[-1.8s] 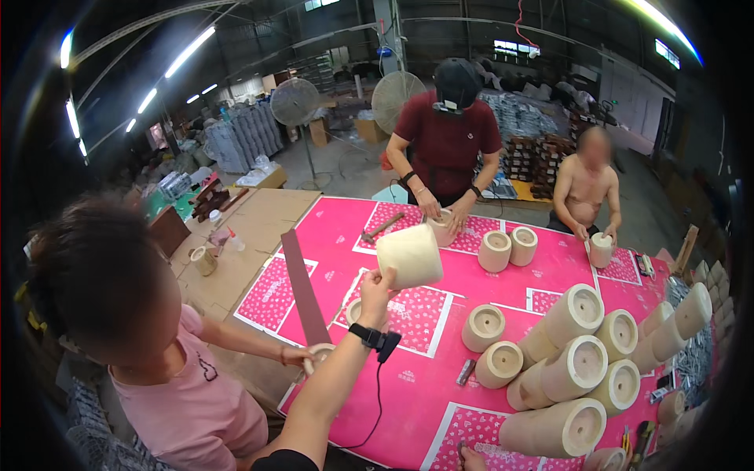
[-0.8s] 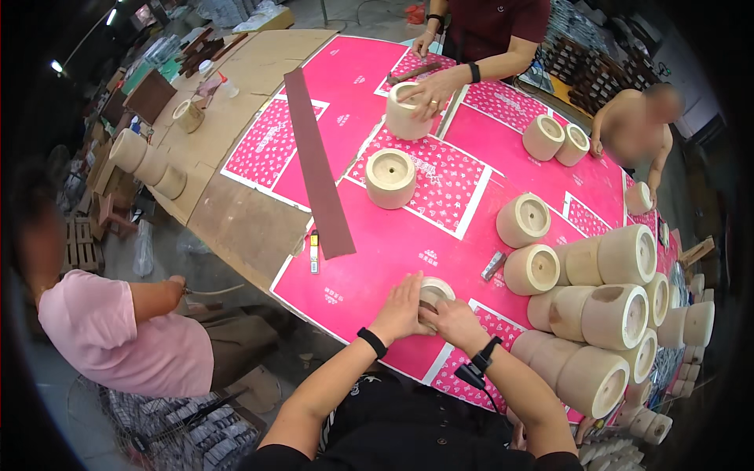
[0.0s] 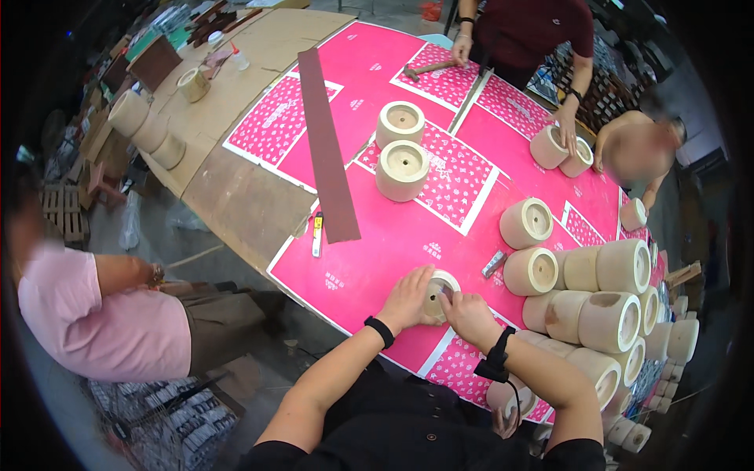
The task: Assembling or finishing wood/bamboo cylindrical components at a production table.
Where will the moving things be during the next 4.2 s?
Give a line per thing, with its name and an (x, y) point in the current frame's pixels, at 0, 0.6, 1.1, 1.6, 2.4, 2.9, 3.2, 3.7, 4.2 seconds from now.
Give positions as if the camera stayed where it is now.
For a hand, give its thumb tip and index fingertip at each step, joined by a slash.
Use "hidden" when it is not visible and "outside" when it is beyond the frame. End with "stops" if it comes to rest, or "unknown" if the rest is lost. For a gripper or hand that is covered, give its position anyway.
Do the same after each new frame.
pale wooden cylinder with recessed end: (436, 297) (441, 298) (440, 296) (440, 294) (436, 295) (433, 293) (430, 295) (423, 295) (418, 295)
left hand: (436, 319)/(428, 265) (440, 317)/(433, 266) (437, 315)/(431, 264) (437, 311)/(431, 263) (434, 320)/(429, 263) (424, 322)/(437, 268) (421, 312)/(427, 268) (410, 315)/(427, 270) (407, 319)/(404, 265)
right hand: (450, 311)/(450, 301) (445, 312)/(444, 302) (443, 312)/(444, 304) (443, 311)/(445, 304) (447, 309)/(452, 306) (442, 304)/(445, 297) (415, 310)/(419, 311) (412, 311)/(413, 309) (405, 315)/(409, 314)

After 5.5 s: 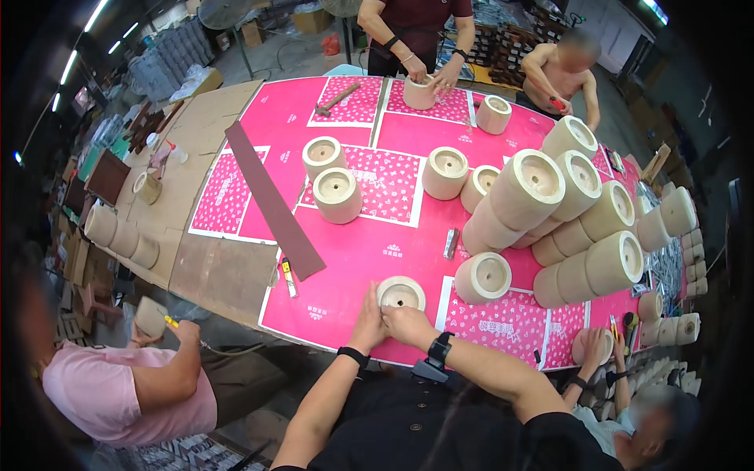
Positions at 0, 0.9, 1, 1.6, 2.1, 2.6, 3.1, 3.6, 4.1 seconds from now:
pale wooden cylinder with recessed end: (401, 301) (406, 301) (407, 298) (409, 300) (409, 299) (411, 301) (424, 307) stops
small folded piece of sandpaper: hidden hidden hidden hidden hidden hidden hidden (413, 307) (439, 314)
left hand: (405, 327)/(370, 282) (407, 325)/(381, 281) (408, 327)/(382, 282) (411, 326)/(384, 280) (411, 328)/(384, 281) (421, 328)/(388, 288) (416, 322)/(397, 290) (429, 329)/(405, 286) (431, 326)/(406, 286)
right hand: (389, 321)/(386, 316) (398, 320)/(396, 315) (415, 325)/(411, 321) (395, 307)/(396, 310) (407, 319)/(405, 315) (409, 304)/(404, 303) (417, 305)/(414, 296) (425, 317)/(417, 313) (441, 321)/(437, 312)

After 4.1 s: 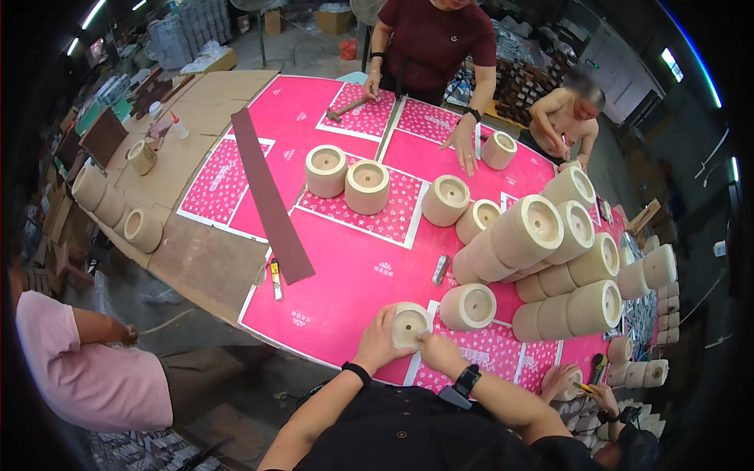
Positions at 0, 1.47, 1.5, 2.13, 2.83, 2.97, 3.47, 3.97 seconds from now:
pale wooden cylinder with recessed end: (409, 326) (408, 326) (408, 327) (408, 328) (415, 342) stops
small folded piece of sandpaper: (421, 337) (415, 313) (418, 315) (416, 321) (430, 340) (425, 337) (408, 356) (415, 348)
left hand: (412, 348)/(393, 306) (411, 351)/(393, 309) (411, 351)/(393, 309) (414, 351)/(393, 308) (410, 371)/(394, 318) (411, 368)/(403, 317) stops
right hand: (422, 344)/(419, 335) (419, 326)/(414, 319) (423, 328)/(419, 322) (421, 330)/(417, 320) (425, 343)/(422, 337) (422, 340)/(422, 335) (414, 368)/(412, 356) (421, 359)/(412, 354)

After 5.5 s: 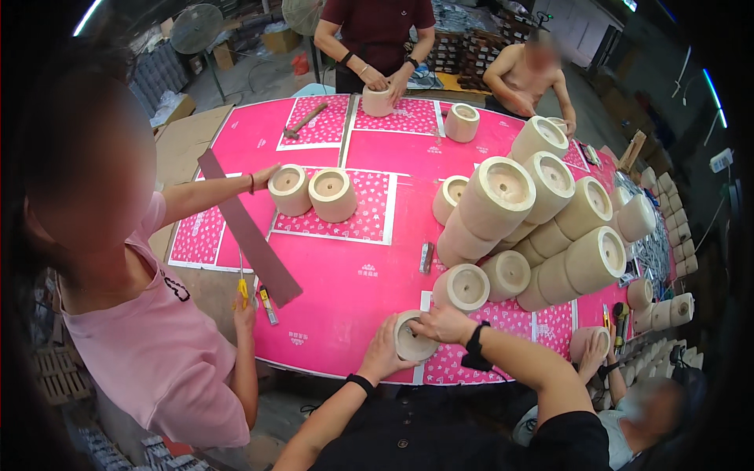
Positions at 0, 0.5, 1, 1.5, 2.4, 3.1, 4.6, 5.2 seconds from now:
pale wooden cylinder with recessed end: (415, 336) (414, 336) (415, 336) (420, 336) (418, 337) (420, 336) (430, 347) (430, 351)
small folded piece of sandpaper: (413, 326) (410, 329) (413, 331) (418, 331) (428, 330) (424, 339) (429, 351) (431, 348)
left hand: (416, 361)/(395, 315) (418, 362)/(397, 316) (419, 362)/(397, 317) (421, 359)/(397, 315) (420, 362)/(396, 317) (423, 362)/(399, 317) (427, 374)/(418, 329) (427, 380)/(414, 334)
right hand: (422, 330)/(413, 323) (416, 339)/(414, 331) (423, 336)/(421, 331) (417, 353)/(420, 351) (423, 347)/(418, 335) (428, 349)/(422, 342) (425, 363)/(424, 356) (429, 371)/(427, 357)

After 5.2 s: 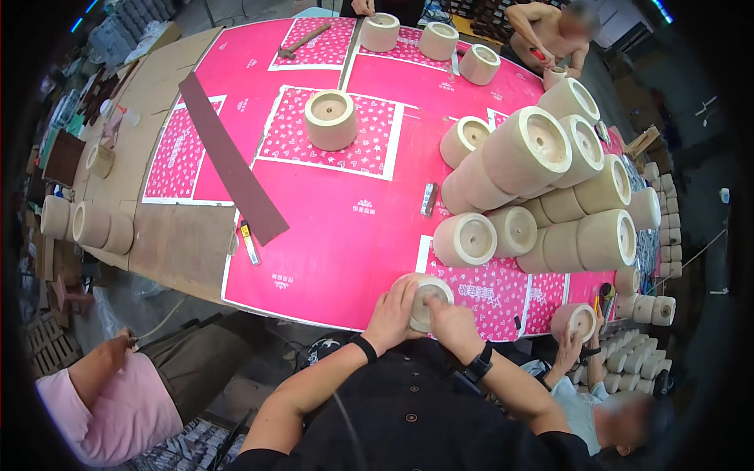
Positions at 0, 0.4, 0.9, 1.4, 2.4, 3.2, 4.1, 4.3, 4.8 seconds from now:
small folded piece of sandpaper: (429, 298) (446, 295) (426, 314) (416, 332) (397, 328) (422, 342) (421, 299) hidden hidden
left hand: (422, 332)/(414, 282) (423, 327)/(414, 276) (424, 317)/(427, 305) (412, 337)/(414, 321) (393, 329)/(391, 322) (424, 349)/(423, 343) (417, 321)/(411, 267) stops
right hand: (425, 323)/(423, 307) (446, 303)/(443, 299) (439, 317)/(432, 314) (433, 345)/(422, 329) (402, 337)/(401, 327) (444, 355)/(443, 345) (422, 312)/(423, 302) (423, 324)/(420, 314) (425, 325)/(426, 320)

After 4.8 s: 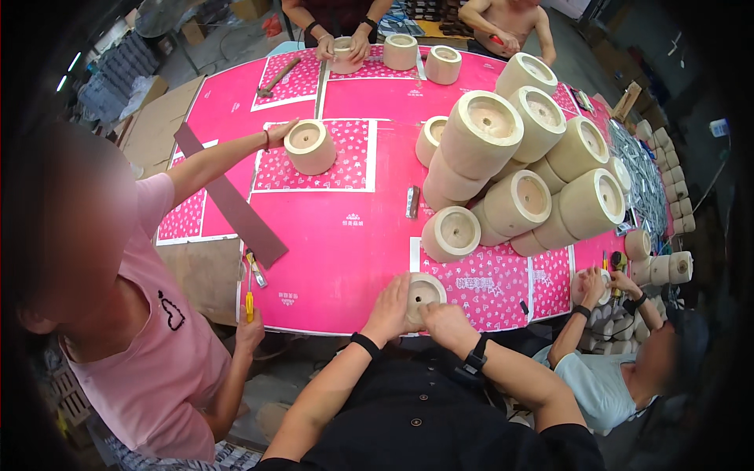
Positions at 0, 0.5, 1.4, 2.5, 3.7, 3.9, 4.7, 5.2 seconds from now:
pale wooden cylinder with recessed end: (421, 299) (423, 299) (423, 299) (425, 298) (425, 298) (424, 295) (439, 307) (437, 306)
small folded piece of sandpaper: hidden hidden (422, 308) hidden hidden hidden hidden (439, 304)
left hand: (421, 322)/(405, 273) (422, 323)/(408, 274) (424, 324)/(408, 273) (428, 322)/(413, 274) (429, 321)/(406, 277) (418, 316)/(400, 270) (432, 325)/(419, 282) (433, 335)/(422, 286)
right hand: (425, 324)/(425, 319) (422, 318)/(425, 315) (426, 320)/(417, 314) (433, 322)/(428, 312) (431, 322)/(432, 313) (425, 305)/(422, 303) (426, 317)/(427, 312) (444, 324)/(440, 312)

